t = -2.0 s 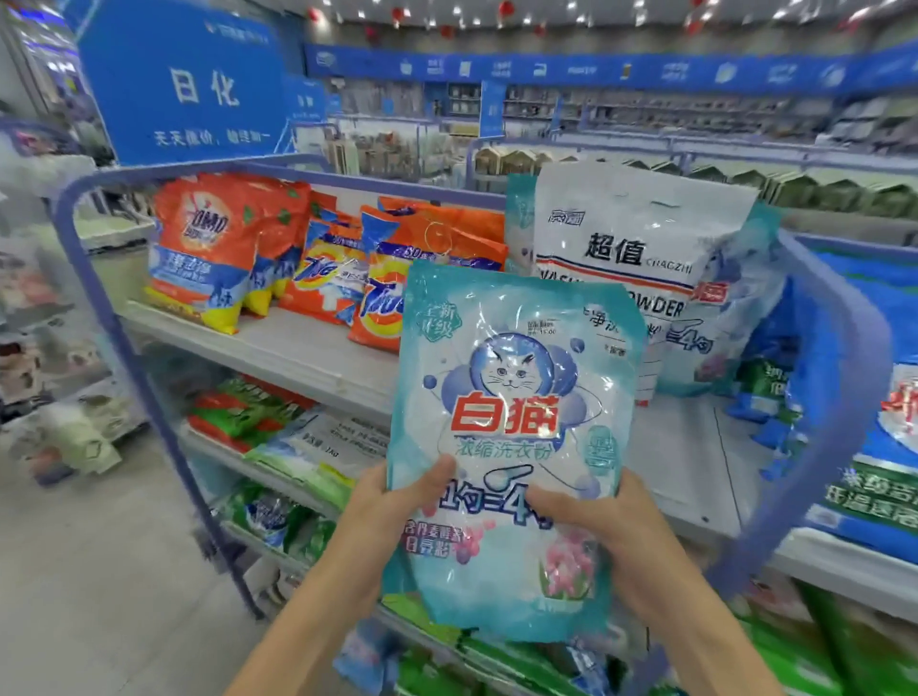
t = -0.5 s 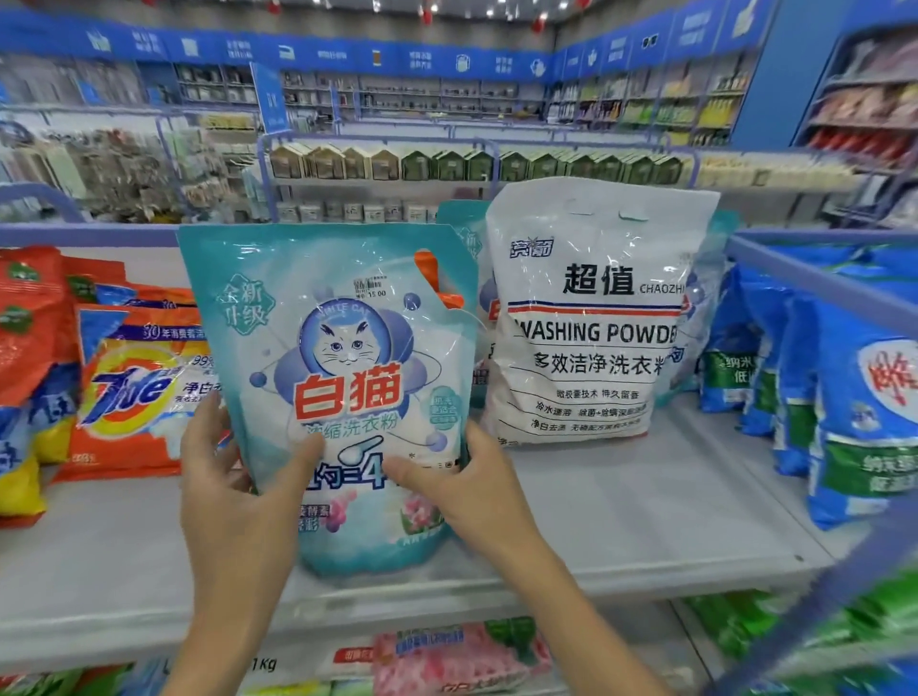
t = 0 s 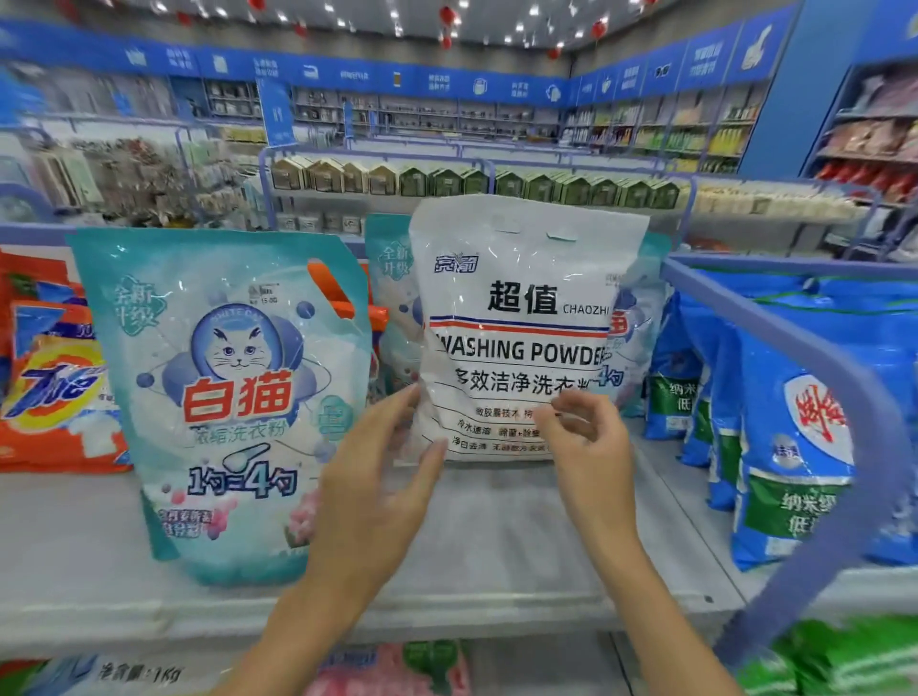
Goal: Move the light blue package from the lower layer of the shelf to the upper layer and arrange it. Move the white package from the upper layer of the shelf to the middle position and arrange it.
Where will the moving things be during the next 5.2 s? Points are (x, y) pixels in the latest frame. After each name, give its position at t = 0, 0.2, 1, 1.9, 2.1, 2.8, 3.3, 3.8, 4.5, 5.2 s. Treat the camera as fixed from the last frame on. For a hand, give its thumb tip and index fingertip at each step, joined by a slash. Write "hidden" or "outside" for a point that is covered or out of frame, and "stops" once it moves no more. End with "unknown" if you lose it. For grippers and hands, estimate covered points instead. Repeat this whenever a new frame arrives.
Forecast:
white Chaozhi washing powder bag: (519, 333) (518, 330) (538, 312) outside outside hidden hidden outside outside outside
left hand: (443, 438)/(418, 385) (524, 396)/(455, 352) (530, 447)/(492, 372) outside unknown
right hand: (537, 405)/(554, 393) (544, 406)/(594, 384) (585, 437)/(594, 379) outside unknown

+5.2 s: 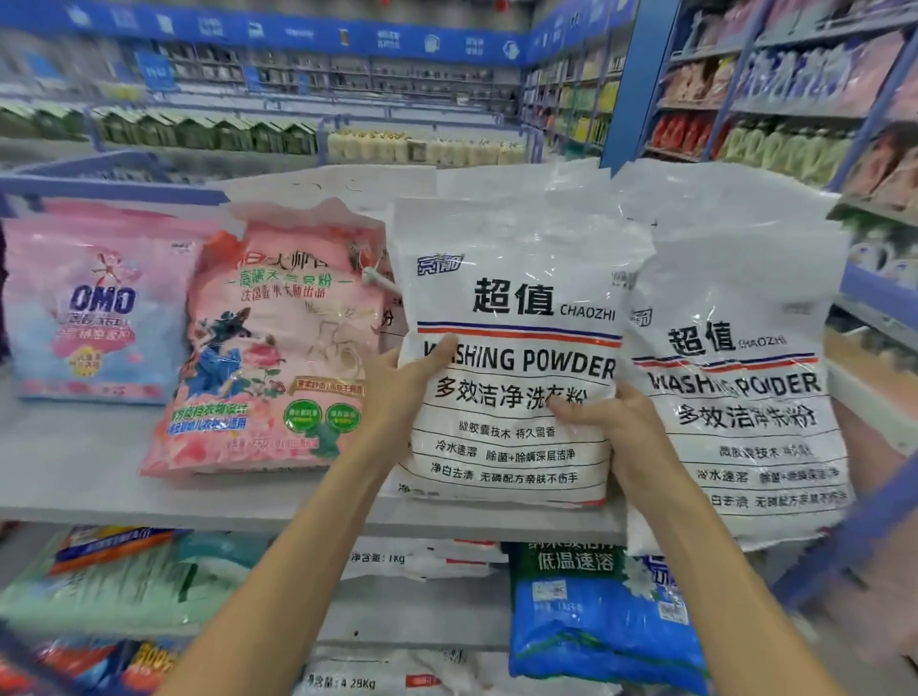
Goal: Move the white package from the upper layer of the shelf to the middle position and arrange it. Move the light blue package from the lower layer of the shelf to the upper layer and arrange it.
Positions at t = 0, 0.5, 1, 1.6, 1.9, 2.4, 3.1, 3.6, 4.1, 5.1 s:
white Chaozhi washing powder bag: (514, 359) (524, 361) (525, 358) (532, 365) (529, 366) (529, 366) hidden hidden hidden hidden
left hand: (462, 345)/(456, 347) (447, 327)/(454, 348) (501, 466)/(448, 397) (491, 457)/(457, 408) (426, 532)/(393, 470) outside outside unknown
right hand: (545, 406)/(560, 367) (621, 311)/(605, 333) (572, 402)/(608, 382) (564, 439)/(616, 394) (523, 524)/(578, 465) outside outside outside outside outside

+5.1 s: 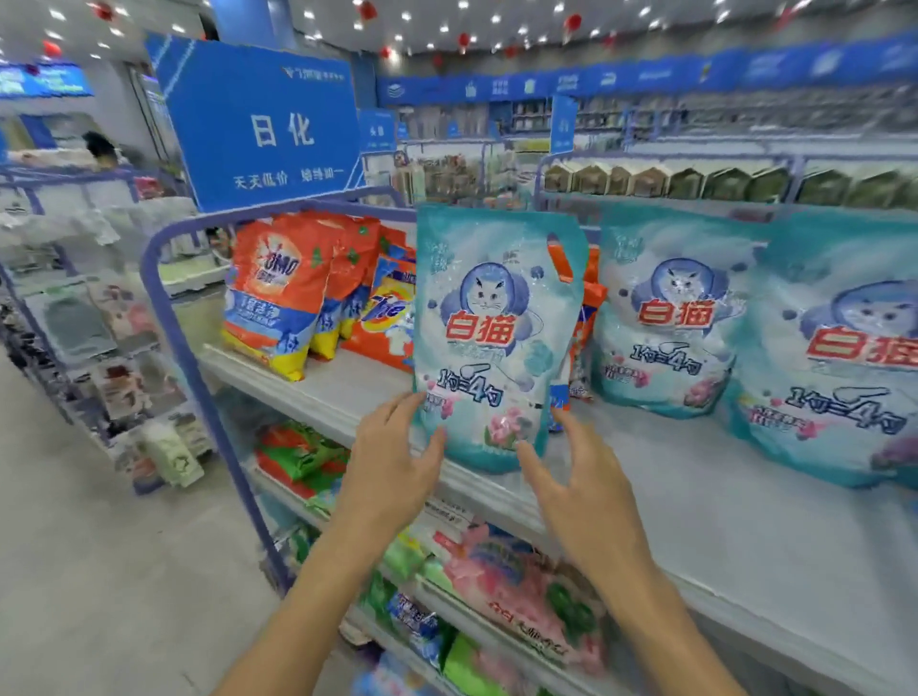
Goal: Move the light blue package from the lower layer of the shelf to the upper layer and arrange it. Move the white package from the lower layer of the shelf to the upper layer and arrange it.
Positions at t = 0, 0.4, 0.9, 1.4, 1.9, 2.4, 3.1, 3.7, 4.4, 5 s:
light blue White Cat detergent pouch: (488, 337) (487, 337) (513, 350) (789, 396) (855, 378) (858, 380) (838, 394) stops
left hand: (444, 426)/(423, 388) (452, 381)/(421, 344) (472, 423)/(473, 383) (704, 471)/(695, 419) (817, 449)/(776, 399) (805, 458)/(752, 401) (601, 463)/(597, 422) (407, 472)/(416, 439) (304, 606)/(323, 571) outside/(283, 672)
right hand: (520, 442)/(544, 403) (478, 425)/(544, 397) (505, 444)/(536, 412) (779, 520)/(807, 477) (896, 486)/outside (875, 486)/outside (678, 507)/(706, 477) (491, 495)/(519, 474) (361, 652)/(407, 629) outside

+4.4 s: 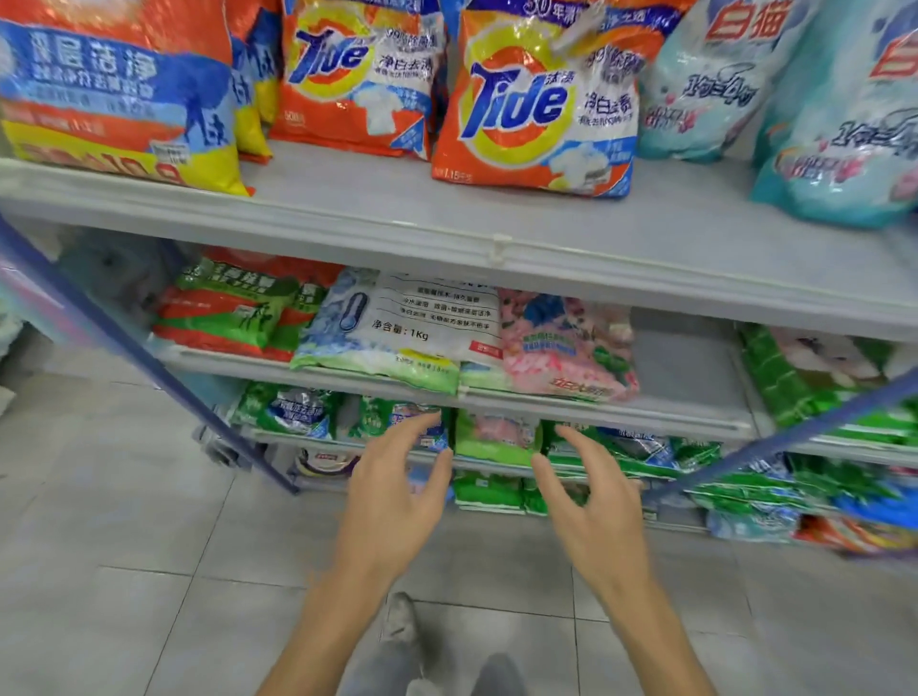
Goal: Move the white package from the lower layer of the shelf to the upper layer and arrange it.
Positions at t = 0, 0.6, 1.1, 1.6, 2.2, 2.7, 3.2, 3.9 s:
white Chaozhi washing powder bag: (438, 316) (438, 316) (438, 316) (434, 308) (406, 330) (406, 397) (582, 530) outside
left hand: (447, 453)/(440, 414) (471, 545)/(469, 512) (409, 335)/(371, 317) (401, 328)/(388, 331) (375, 332)/(371, 339) (374, 432)/(377, 412) (531, 597)/(530, 498) outside
right hand: (534, 461)/(550, 427) (591, 549)/(591, 493) (467, 359)/(492, 330) (445, 372)/(469, 342) (428, 345)/(454, 345) (426, 437)/(438, 408) (658, 627)/(626, 533) outside

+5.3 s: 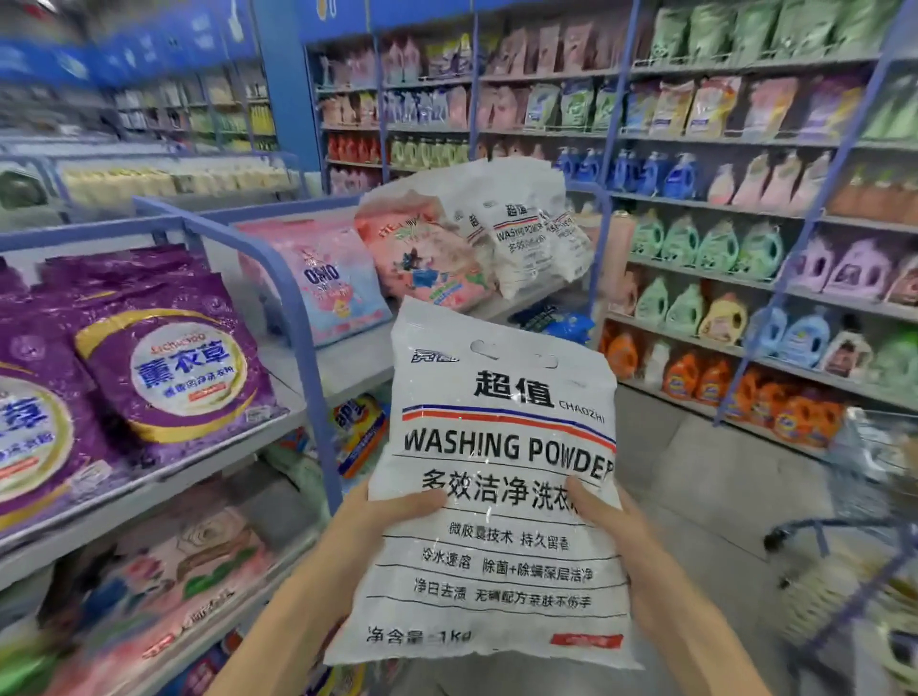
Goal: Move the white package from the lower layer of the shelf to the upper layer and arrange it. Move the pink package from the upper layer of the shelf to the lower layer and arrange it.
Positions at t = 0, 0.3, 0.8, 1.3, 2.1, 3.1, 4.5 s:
white Chaozhi washing powder bag: (495, 495) (476, 382) (417, 284) (349, 287) (359, 282) stops
pink floral soap powder pouch: (423, 261) (423, 261) (423, 261) (423, 261) (438, 259) (490, 247) (471, 485)
left hand: (447, 498)/(441, 456) (446, 380)/(433, 372) (396, 290)/(387, 289) (332, 295)/(310, 289) (445, 263)/(404, 278) (481, 264)/(451, 260) (409, 507)/(391, 505)
right hand: (563, 483)/(557, 461) (519, 371)/(516, 361) (448, 275)/(450, 268) (372, 281)/(367, 267) (453, 246)/(455, 247) (522, 222)/(516, 226) (480, 434)/(457, 438)

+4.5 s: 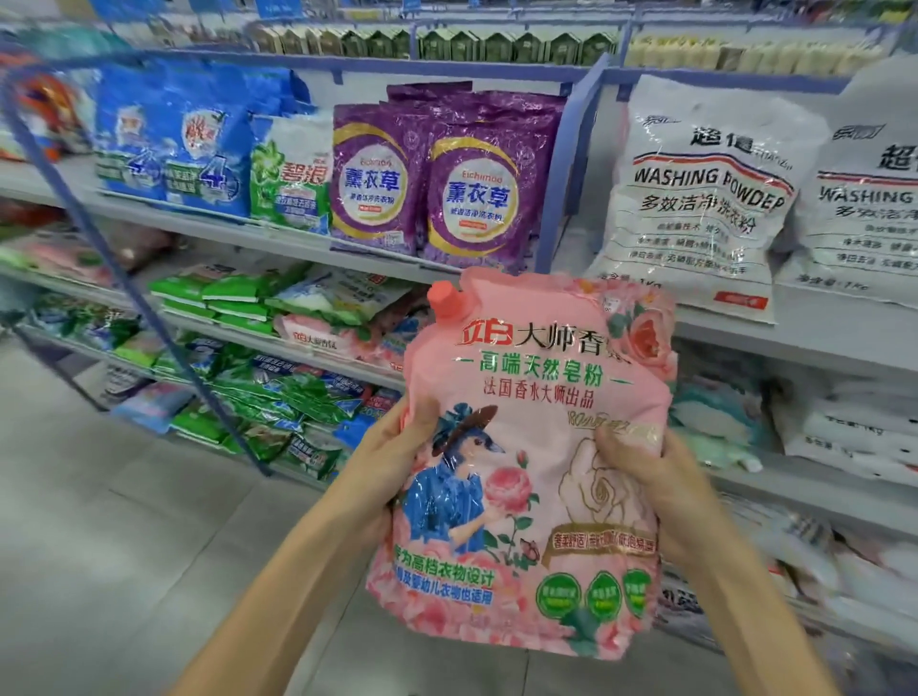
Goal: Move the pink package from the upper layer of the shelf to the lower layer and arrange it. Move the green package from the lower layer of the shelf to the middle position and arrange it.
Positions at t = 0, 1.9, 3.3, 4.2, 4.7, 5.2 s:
pink floral soap powder pouch: (534, 462) (438, 326) (437, 320) (426, 321) stops
green and white White Cat detergent bag: (341, 294) (341, 294) (341, 294) (323, 292) (301, 320) (283, 342)
left hand: (437, 397)/(455, 393) (412, 298)/(415, 291) (356, 327)/(364, 326) (289, 295)/(295, 309) (252, 285)/(289, 308) (266, 351)/(276, 345)
right hand: (595, 435)/(586, 419) (455, 320)/(461, 336) (449, 338)/(458, 341) (335, 308)/(358, 311) (320, 342)/(352, 315) (290, 346)/(305, 343)

